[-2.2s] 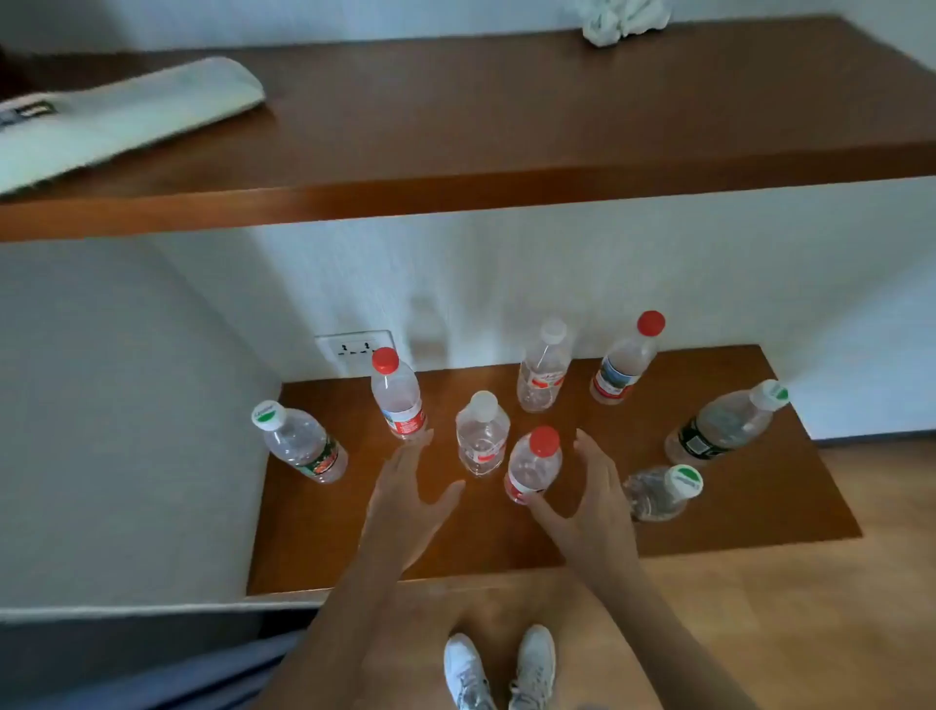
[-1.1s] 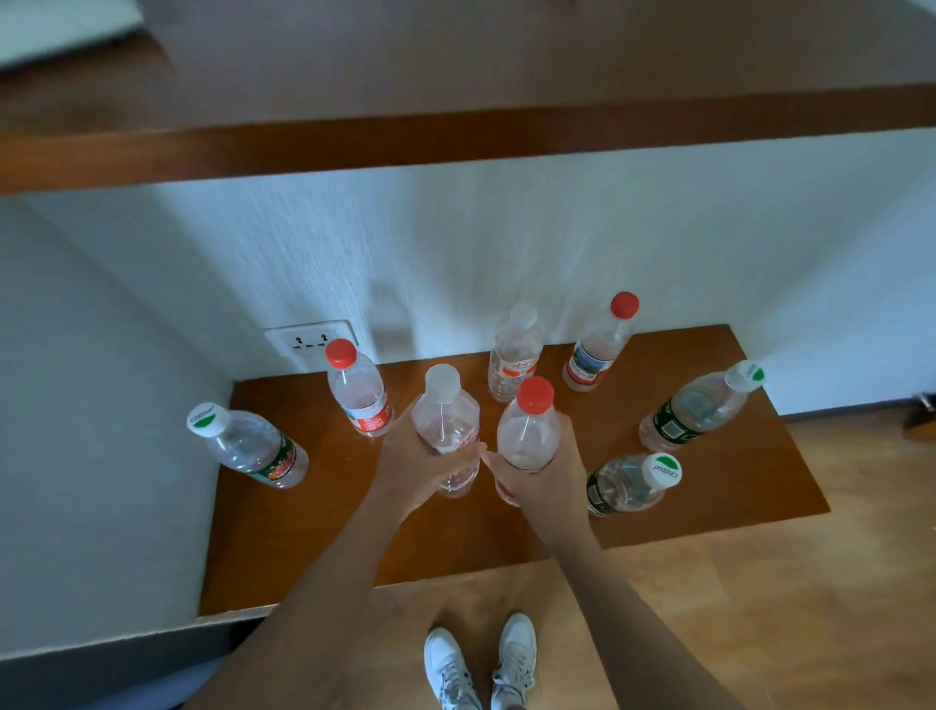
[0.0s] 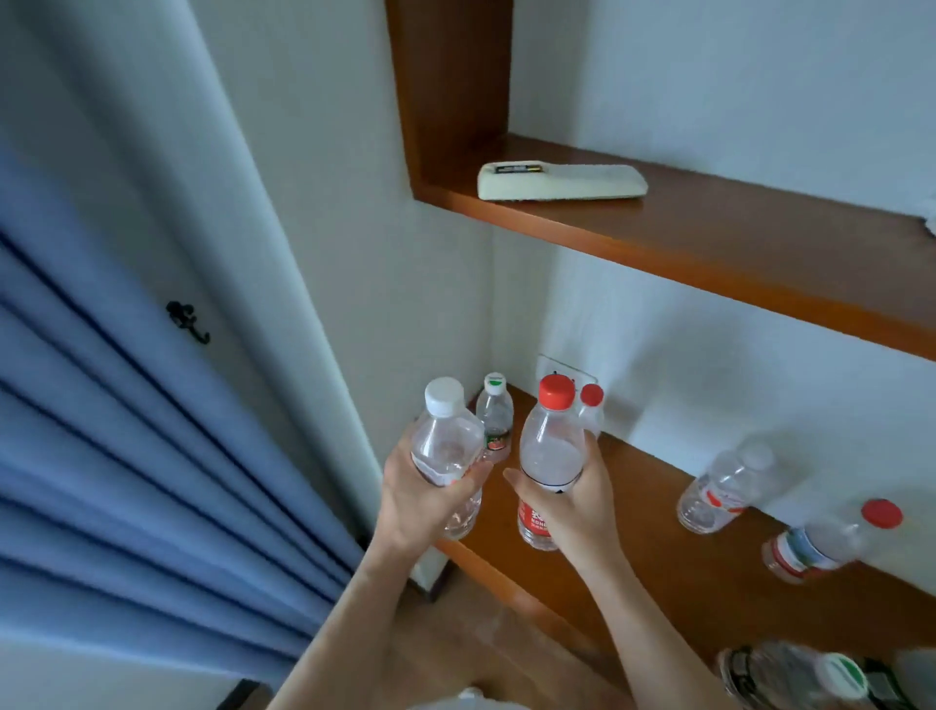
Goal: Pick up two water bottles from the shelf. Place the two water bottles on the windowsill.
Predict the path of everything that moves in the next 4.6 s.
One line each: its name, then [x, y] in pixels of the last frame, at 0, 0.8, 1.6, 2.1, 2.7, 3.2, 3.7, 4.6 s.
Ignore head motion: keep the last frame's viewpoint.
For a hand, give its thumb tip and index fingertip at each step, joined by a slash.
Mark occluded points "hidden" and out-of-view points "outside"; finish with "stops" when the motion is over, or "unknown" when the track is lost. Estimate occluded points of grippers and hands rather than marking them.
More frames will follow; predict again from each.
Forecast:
clear bottle with white cap and red label: [449, 454] outside hidden hidden hidden hidden hidden hidden
red-capped bottle with red label: [551, 458] outside outside hidden hidden hidden hidden hidden
left hand: [491, 465]/[461, 440] outside unknown
right hand: [505, 477]/[545, 425] outside unknown

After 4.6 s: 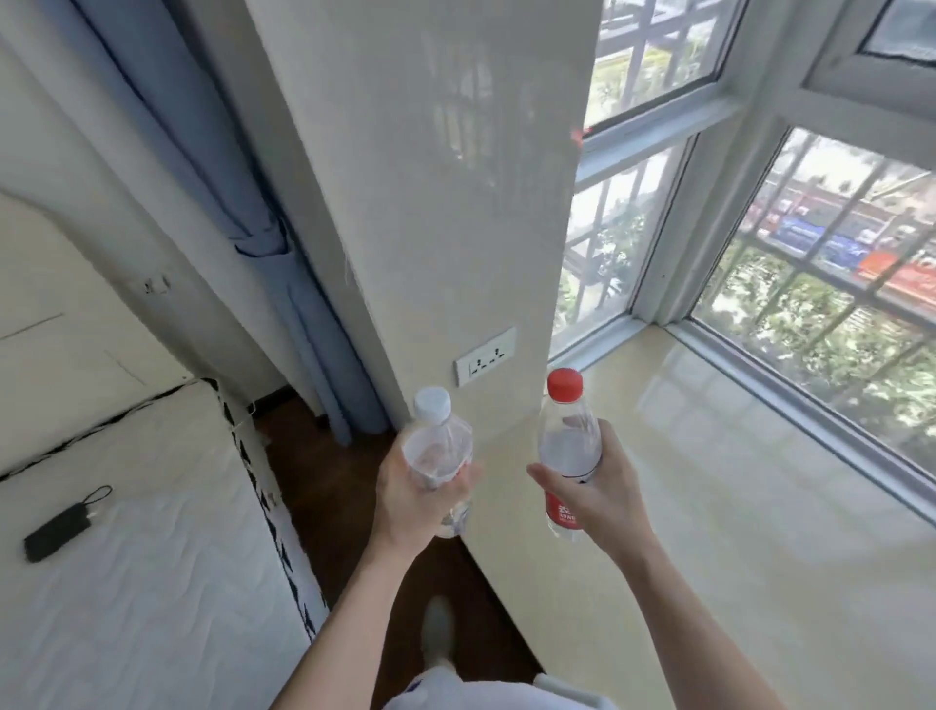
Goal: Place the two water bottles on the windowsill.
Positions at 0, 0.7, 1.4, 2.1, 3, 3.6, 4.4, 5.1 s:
clear bottle with white cap and red label: [437, 457] [578, 389] [565, 451] [553, 458] [558, 455] [558, 455] hidden hidden
red-capped bottle with red label: [567, 447] [668, 429] [624, 491] [605, 508] [604, 506] [604, 506] hidden hidden
left hand: [481, 472]/[449, 435] [590, 425]/[585, 396] [575, 481]/[575, 448] [556, 491]/[558, 453] [560, 423]/[565, 386] [734, 386]/[742, 338] outside unknown
right hand: [533, 470]/[563, 430] [627, 430]/[669, 427] [587, 493]/[622, 488] [571, 512]/[611, 501] [659, 491]/[691, 473] [819, 446]/[862, 423] outside unknown

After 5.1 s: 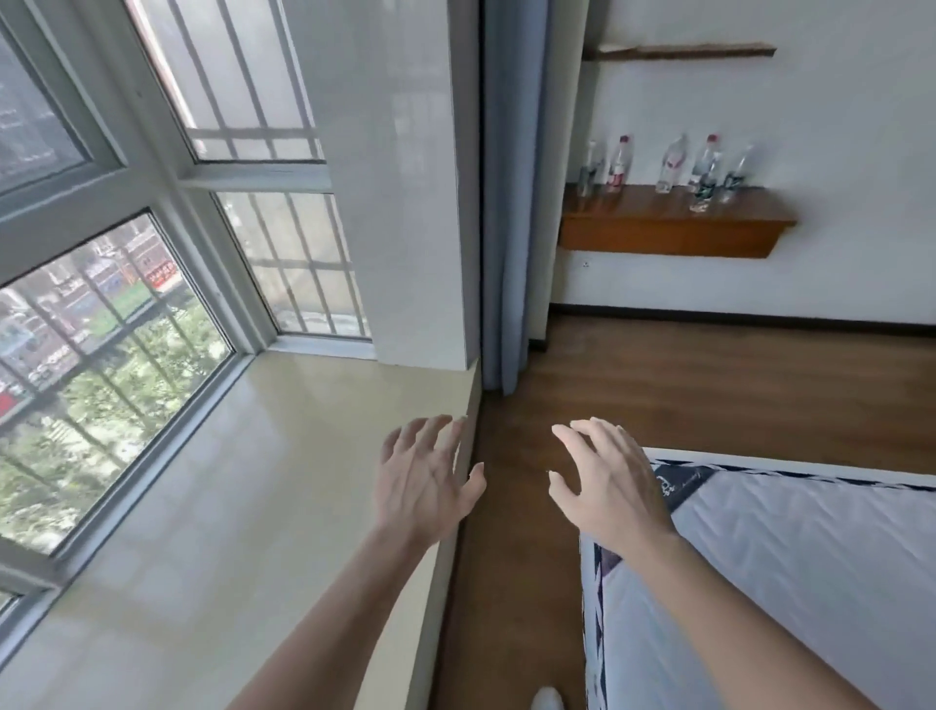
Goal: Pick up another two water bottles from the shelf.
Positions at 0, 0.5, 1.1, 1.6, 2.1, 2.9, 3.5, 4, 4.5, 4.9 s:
green-label bottle with white-green cap: [705, 183] [705, 183] [705, 183] [705, 183] [705, 183] [705, 183] [705, 183] [705, 183] [702, 177] [708, 139]
green-label bottle with white-green cap: [736, 174] [736, 174] [736, 174] [736, 174] [736, 174] [736, 174] [736, 174] [736, 174] [734, 173] [741, 139]
left hand: [477, 465]/[459, 425] [535, 317]/[519, 294] [549, 223]/[541, 212] [574, 199]/[569, 194] [641, 172]/[637, 162] [696, 160]/[692, 152] [706, 175]/[694, 168] [721, 184]/[703, 172] [718, 175]/[704, 171] [723, 135]/[709, 131]
right hand: [559, 476]/[563, 440] [592, 330]/[593, 307] [583, 252]/[589, 236] [604, 223]/[611, 214] [652, 190]/[663, 178] [719, 170]/[730, 164] [741, 173]/[752, 167] [725, 174]/[742, 170] [723, 172]/[734, 168] [728, 140]/[739, 132]

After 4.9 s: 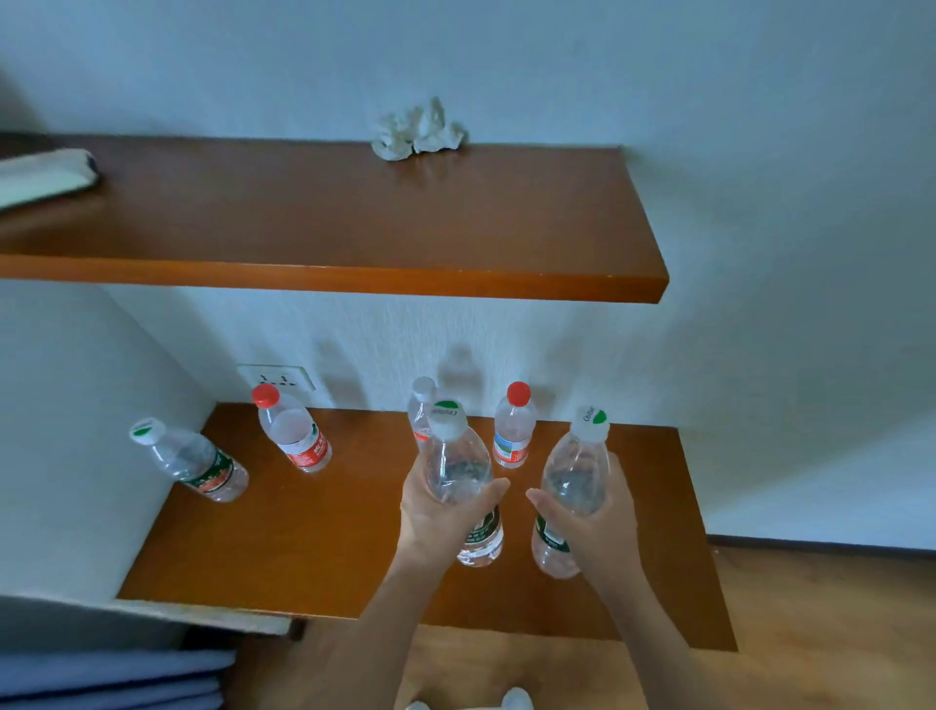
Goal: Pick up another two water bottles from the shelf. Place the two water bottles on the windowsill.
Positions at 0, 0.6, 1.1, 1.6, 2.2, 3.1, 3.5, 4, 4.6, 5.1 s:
green-label bottle with white-green cap: [464, 483] [294, 541] outside outside hidden hidden hidden hidden hidden hidden
green-label bottle with white-green cap: [572, 490] [476, 513] [227, 654] outside hidden hidden hidden hidden hidden hidden
left hand: [505, 487]/[469, 451] [331, 540]/[300, 484] outside unknown
right hand: [528, 494]/[568, 458] [423, 525]/[465, 462] [184, 702]/[192, 588] outside unknown

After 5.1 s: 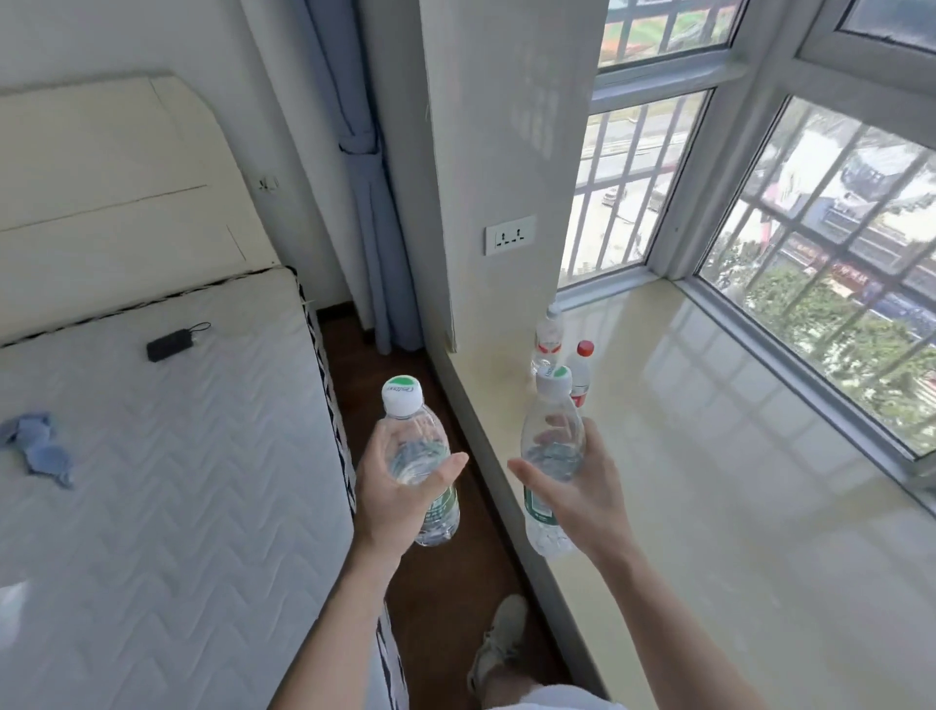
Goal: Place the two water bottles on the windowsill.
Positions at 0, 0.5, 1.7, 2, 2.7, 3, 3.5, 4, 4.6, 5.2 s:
green-label bottle with white-green cap: [418, 461] [553, 309] [655, 392] [645, 400] [637, 413] [640, 415] [640, 415] [640, 415] hidden hidden
green-label bottle with white-green cap: [551, 458] [655, 298] [706, 413] [690, 424] [684, 445] [689, 449] [689, 449] [689, 449] hidden hidden
left hand: [461, 464]/[421, 427] [581, 335]/[563, 305] [660, 419]/[662, 394] [647, 429]/[655, 402] [625, 437]/[629, 408] [583, 462]/[599, 442] [694, 407]/[728, 384] [825, 321]/[866, 289] outside outside
right hand: [508, 465]/[543, 424] [605, 330]/[646, 315] [663, 434]/[699, 440] [652, 446]/[693, 448] [647, 463]/[685, 471] [637, 499]/[673, 505] [760, 442]/[800, 429] [895, 377]/outside outside unknown

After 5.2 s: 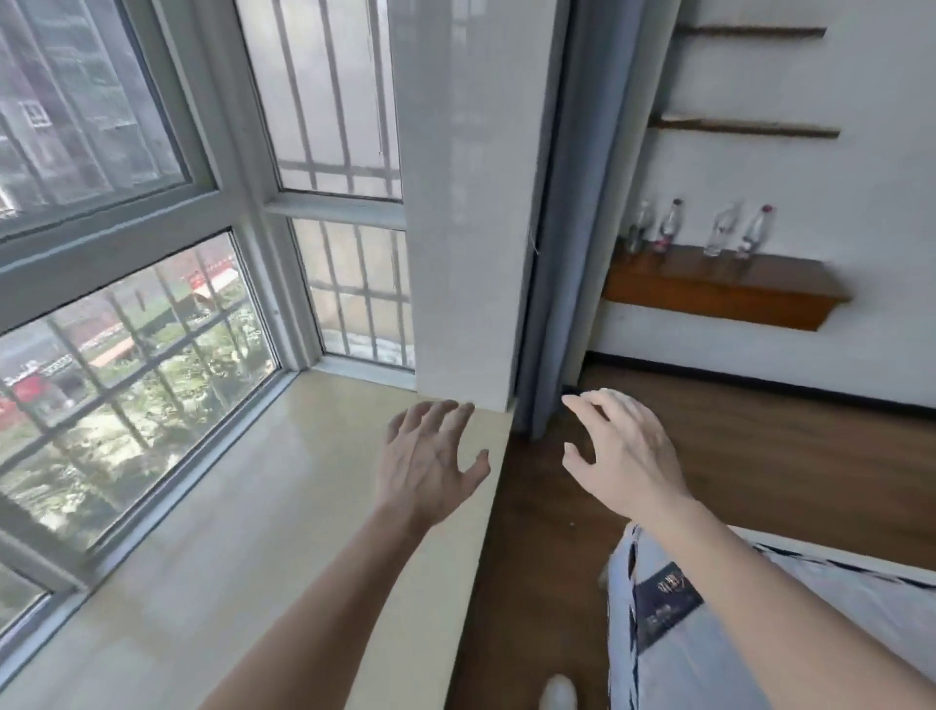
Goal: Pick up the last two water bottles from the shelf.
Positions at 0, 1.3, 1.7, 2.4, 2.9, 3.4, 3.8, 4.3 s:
left hand: [486, 452]/[466, 408] [657, 258]/[647, 250] [664, 230]/[660, 220] [710, 215]/[705, 206] [678, 210]/[669, 204] [651, 222]/[633, 216] [651, 228]/[626, 232] [656, 220]/[637, 216]
right hand: [569, 446]/[572, 404] [680, 281]/[685, 268] [678, 248]/[690, 235] [733, 222]/[743, 216] [703, 218]/[706, 211] [679, 226]/[686, 221] [663, 227]/[671, 222] [664, 224]/[672, 220]

